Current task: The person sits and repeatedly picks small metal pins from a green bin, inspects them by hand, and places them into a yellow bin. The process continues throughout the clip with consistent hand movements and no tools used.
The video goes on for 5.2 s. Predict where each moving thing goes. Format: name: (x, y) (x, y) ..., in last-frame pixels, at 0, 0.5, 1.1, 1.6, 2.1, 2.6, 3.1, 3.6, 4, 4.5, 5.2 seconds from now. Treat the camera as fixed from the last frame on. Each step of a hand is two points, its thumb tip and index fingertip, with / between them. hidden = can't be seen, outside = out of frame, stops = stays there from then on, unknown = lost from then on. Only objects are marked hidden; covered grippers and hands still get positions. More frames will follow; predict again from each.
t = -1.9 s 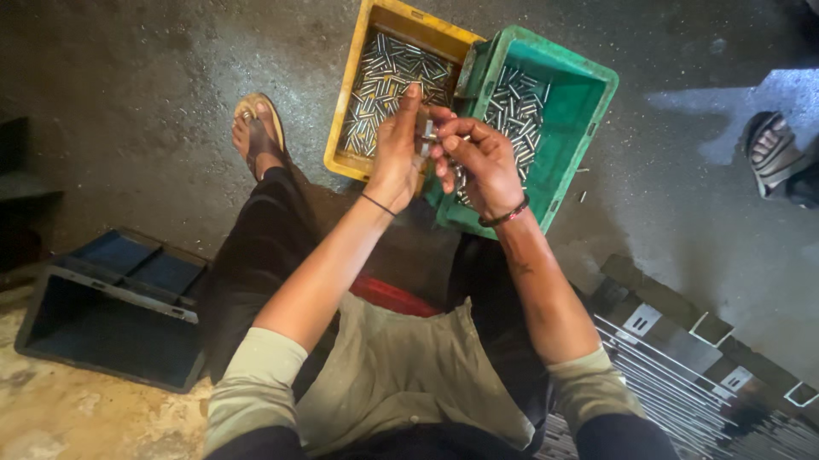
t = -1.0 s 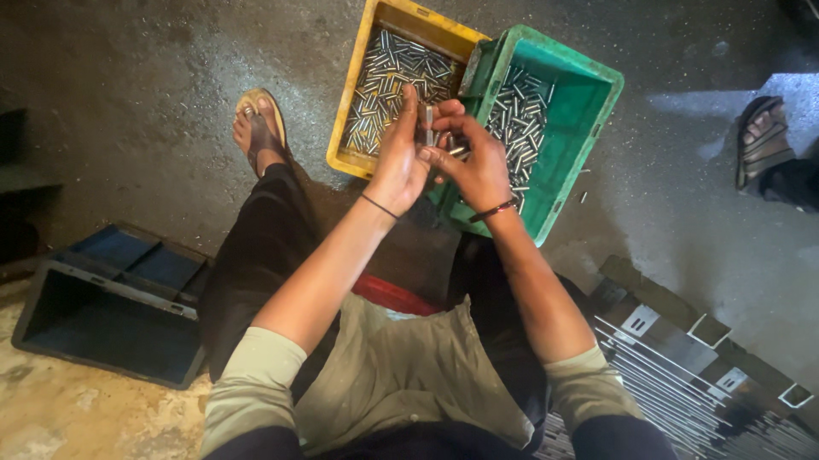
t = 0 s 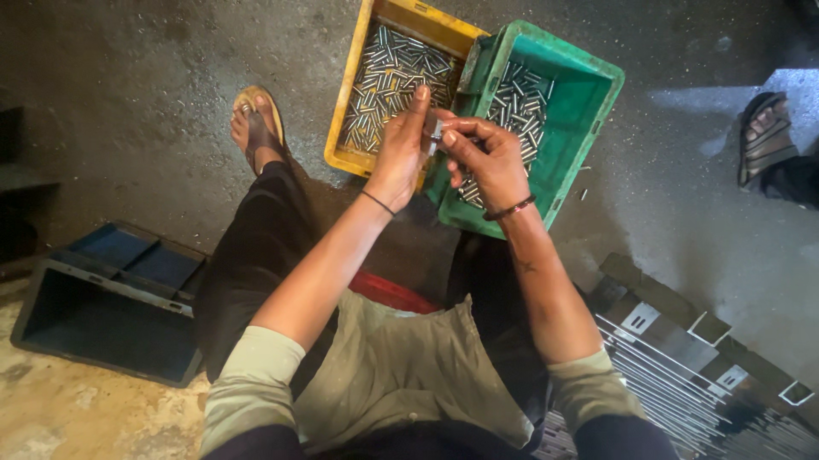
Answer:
flat metal slotted gauge: (434, 135) (420, 122) (437, 137) (420, 125) (431, 132) (432, 133) (437, 135) (394, 105) (441, 121) (423, 120) (433, 136)
first handful of metal pins: (466, 141) (460, 139) (468, 143) (468, 141) (460, 148) (454, 150) (470, 145) (447, 131) hidden hidden hidden
left hand: (416, 94)/(447, 121) (397, 85)/(442, 109) (415, 90)/(455, 122) (398, 84)/(455, 104) (409, 87)/(463, 105) (409, 89)/(455, 96) (418, 88)/(464, 111) (359, 72)/(404, 77) (410, 97)/(450, 102) (398, 85)/(437, 110) (419, 98)/(434, 125)
right hand: (450, 137)/(443, 130) (434, 140)/(442, 122) (449, 136)/(442, 127) (446, 136)/(452, 121) (436, 153)/(443, 127) (425, 153)/(439, 142) (456, 141)/(451, 131) (469, 131)/(459, 107) (431, 153)/(445, 127) (465, 135)/(453, 119) (444, 137)/(440, 128)

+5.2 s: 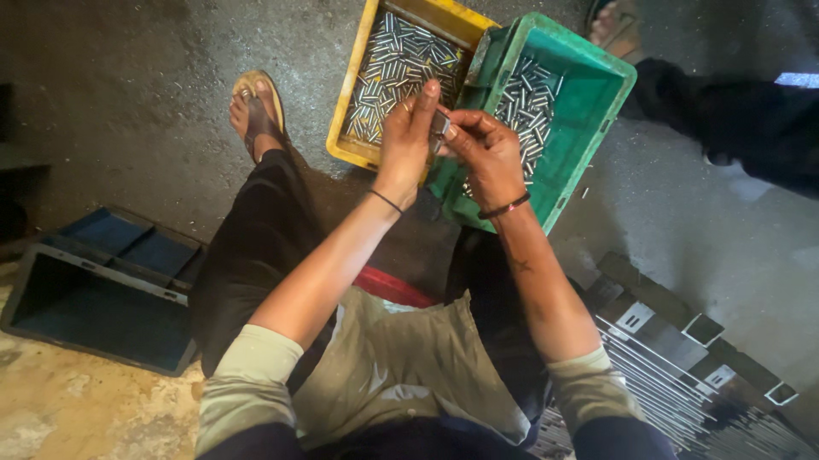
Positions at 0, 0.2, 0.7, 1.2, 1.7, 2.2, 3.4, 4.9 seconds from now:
flat metal slotted gauge: (439, 129) (434, 121) (414, 98) (410, 78) (412, 70) (414, 69) (474, 73) (587, 130)
second handful of metal pins: hidden hidden hidden hidden hidden (502, 151) (590, 157) (574, 165)
left hand: (427, 88)/(440, 117) (420, 78)/(442, 112) (381, 60)/(420, 84) (367, 48)/(416, 70) (373, 44)/(421, 64) (374, 44)/(421, 58) (444, 48)/(481, 71) (579, 119)/(602, 129)
right hand: (451, 130)/(446, 120) (460, 129)/(453, 121) (526, 112)/(540, 94) (500, 117)/(533, 93) (493, 127)/(518, 96) (484, 161)/(494, 107) (598, 138)/(616, 133) (677, 150)/(682, 141)

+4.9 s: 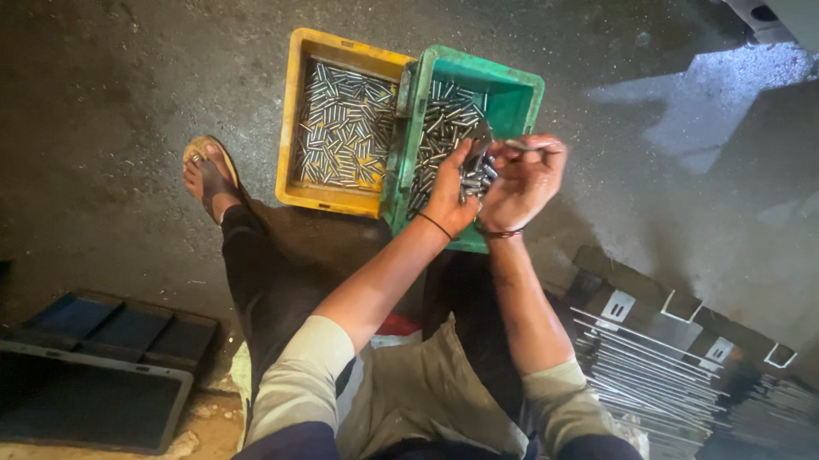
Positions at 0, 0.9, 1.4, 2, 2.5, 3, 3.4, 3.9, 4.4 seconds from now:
flat metal slotted gauge: (479, 147) (424, 140) (378, 154) (344, 145) (356, 154) (350, 151) (321, 152) (322, 140) (360, 160)
second handful of metal pins: (476, 180) (413, 177) (367, 190) (341, 187) (348, 191) (342, 190) (326, 184) (326, 181) (350, 195)
left hand: (469, 138)/(491, 143) (395, 132)/(427, 143) (351, 131)/(385, 151) (316, 127)/(352, 146) (326, 130)/(358, 150) (319, 127)/(353, 145) (288, 122)/(318, 150) (291, 119)/(324, 134) (332, 135)/(366, 159)
right hand: (535, 152)/(538, 143) (464, 142)/(455, 126) (392, 154)/(388, 144) (368, 178)/(368, 167) (376, 161)/(372, 151) (393, 162)/(385, 154) (372, 172)/(367, 171) (390, 150)/(383, 156) (379, 161)/(376, 156)

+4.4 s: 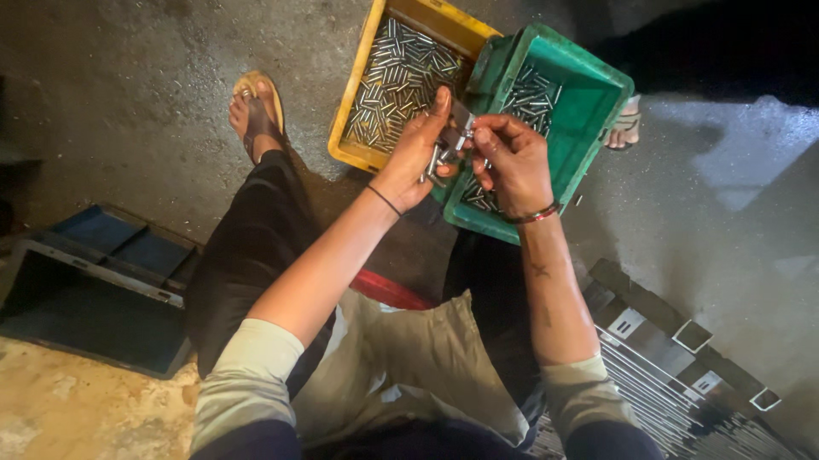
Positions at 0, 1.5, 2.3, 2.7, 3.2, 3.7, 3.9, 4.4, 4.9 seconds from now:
flat metal slotted gauge: (458, 126) (448, 115) (447, 114) (421, 97) (440, 115) (454, 129) (450, 124) (439, 117) (430, 114)
second handful of metal pins: (438, 161) (431, 153) (429, 156) (419, 140) (428, 154) (434, 159) (430, 157) (426, 153) (424, 155)
left hand: (438, 94)/(462, 127) (425, 84)/(448, 114) (420, 81)/(443, 115) (383, 70)/(417, 91) (411, 83)/(445, 111) (436, 92)/(458, 128) (424, 85)/(448, 116) (414, 92)/(440, 117) (402, 87)/(429, 115)
right hand: (479, 132)/(473, 125) (497, 128)/(482, 121) (471, 133)/(471, 135) (438, 157)/(453, 146) (479, 132)/(468, 124) (471, 131)/(467, 122) (484, 124)/(467, 130) (428, 161)/(442, 135) (443, 161)/(445, 143)

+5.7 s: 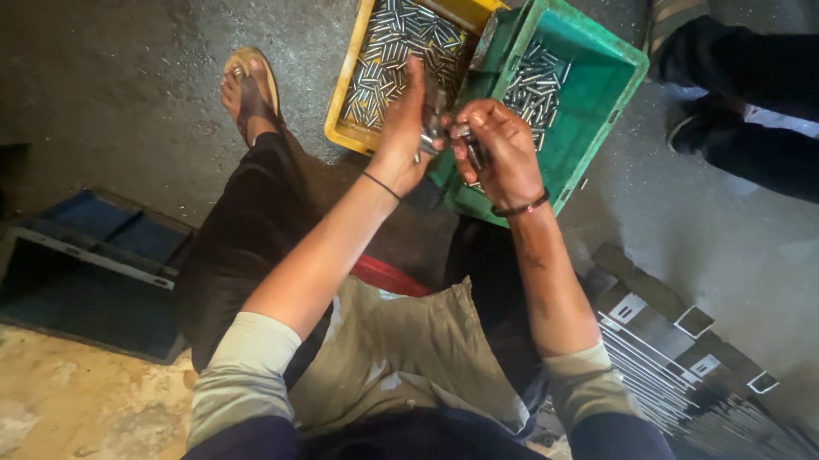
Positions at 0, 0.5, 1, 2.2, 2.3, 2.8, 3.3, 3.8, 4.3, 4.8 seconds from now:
flat metal slotted gauge: (435, 105) (423, 82) (441, 90) (443, 107) (445, 107) (447, 113) (409, 81) (413, 81) (416, 80) (421, 81)
second handful of metal pins: (426, 141) (417, 133) (427, 141) (432, 140) (434, 140) (435, 141) (417, 122) (424, 115) (429, 114) (430, 119)
left hand: (408, 63)/(435, 100) (395, 60)/(422, 80) (417, 77)/(436, 99) (418, 66)/(437, 112) (419, 67)/(439, 112) (425, 68)/(444, 111) (375, 45)/(418, 75) (385, 55)/(432, 80) (392, 57)/(432, 78) (399, 61)/(426, 83)
right hand: (475, 112)/(461, 111) (434, 139)/(436, 112) (441, 136)/(438, 119) (464, 122)/(473, 100) (463, 124)/(474, 102) (462, 125)/(473, 105) (459, 116)/(469, 85) (430, 142)/(445, 124) (430, 135)/(455, 117) (445, 129)/(449, 110)

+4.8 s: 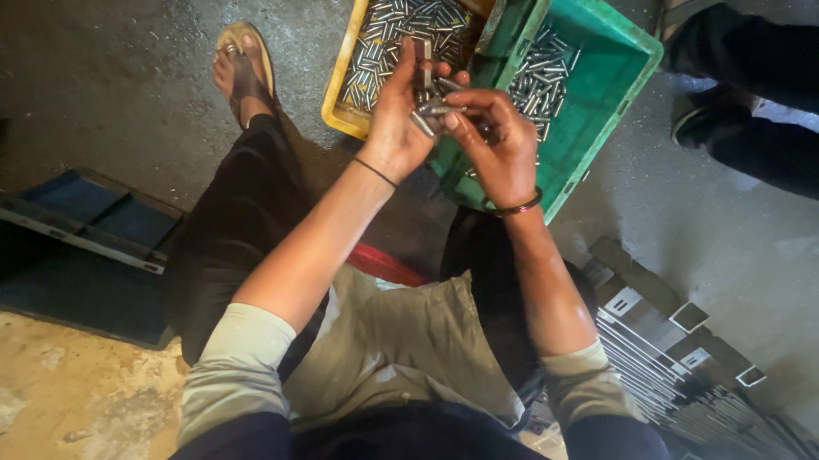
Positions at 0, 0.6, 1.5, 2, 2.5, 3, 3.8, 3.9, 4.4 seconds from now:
flat metal slotted gauge: (424, 66) (441, 75) (440, 75) (447, 78) (433, 80) (454, 102) (460, 99) (452, 91) (435, 77)
second handful of metal pins: (433, 107) (436, 116) (434, 108) (435, 112) (440, 105) (447, 122) (451, 126) (444, 116) (425, 105)
left hand: (401, 44)/(429, 69) (418, 53)/(444, 71) (415, 50)/(442, 71) (422, 56)/(446, 78) (406, 55)/(432, 78) (433, 57)/(456, 98) (438, 62)/(459, 104) (426, 47)/(452, 87) (408, 41)/(439, 64)
right hand: (448, 118)/(454, 98) (446, 133)/(447, 98) (440, 130)/(447, 117) (428, 144)/(437, 116) (471, 119)/(478, 87) (469, 111)/(485, 93) (471, 110)/(470, 97) (475, 117)/(468, 107) (421, 130)/(445, 91)

